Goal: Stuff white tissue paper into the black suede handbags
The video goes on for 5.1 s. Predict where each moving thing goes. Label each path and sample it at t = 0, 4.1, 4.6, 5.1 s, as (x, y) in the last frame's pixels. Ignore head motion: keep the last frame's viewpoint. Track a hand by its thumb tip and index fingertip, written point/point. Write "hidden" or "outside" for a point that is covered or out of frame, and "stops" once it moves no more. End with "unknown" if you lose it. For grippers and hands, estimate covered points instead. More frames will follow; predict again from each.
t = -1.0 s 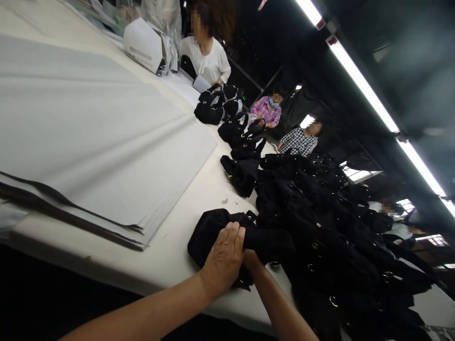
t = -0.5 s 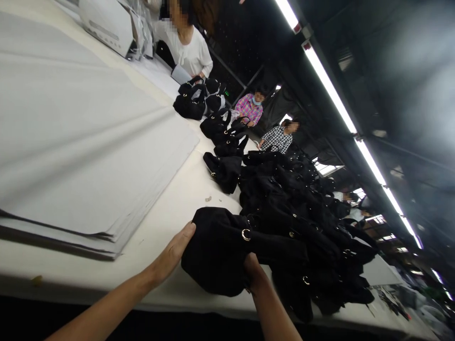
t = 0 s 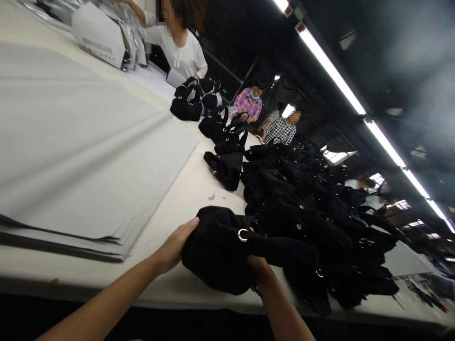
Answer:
black suede handbag: (220, 250) (198, 293) (198, 309) (234, 232)
left hand: (201, 219)/(212, 221) (173, 250)/(167, 268) (183, 251)/(191, 258) (203, 229)/(203, 221)

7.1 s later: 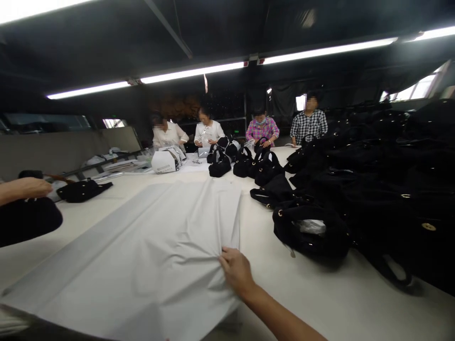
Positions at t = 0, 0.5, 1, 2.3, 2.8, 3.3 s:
white tissue paper sheet: (149, 260) (210, 282) (235, 294) (341, 192) outside hidden

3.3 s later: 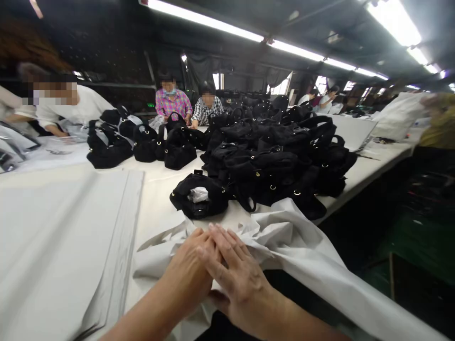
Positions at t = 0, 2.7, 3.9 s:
black suede handbag: (199, 197) hidden (149, 271)
white tissue paper sheet: (263, 248) (220, 219) (220, 196)
right hand: (215, 286)/(201, 256) (183, 233)/(180, 231) (188, 267)/(186, 271)

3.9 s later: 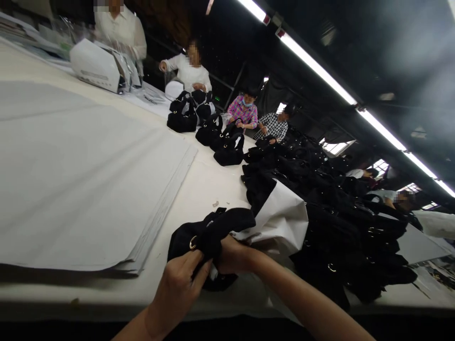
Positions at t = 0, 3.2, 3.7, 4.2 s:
white tissue paper sheet: (274, 223) hidden hidden (286, 218)
left hand: (207, 262)/(209, 267) (184, 265)/(194, 239) unknown

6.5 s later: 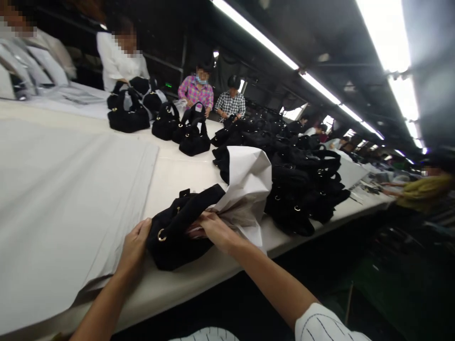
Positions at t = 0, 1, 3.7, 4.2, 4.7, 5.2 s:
black suede handbag: (181, 232) (190, 254) hidden hidden (162, 290) (159, 295)
white tissue paper sheet: (240, 194) (105, 176) (158, 274) (174, 258) (187, 245) (176, 246)
left hand: (154, 217)/(158, 221) (159, 244)/(147, 224) unknown
right hand: (189, 215)/(183, 223) (194, 226)/(179, 217) (188, 250)/(179, 248) unknown

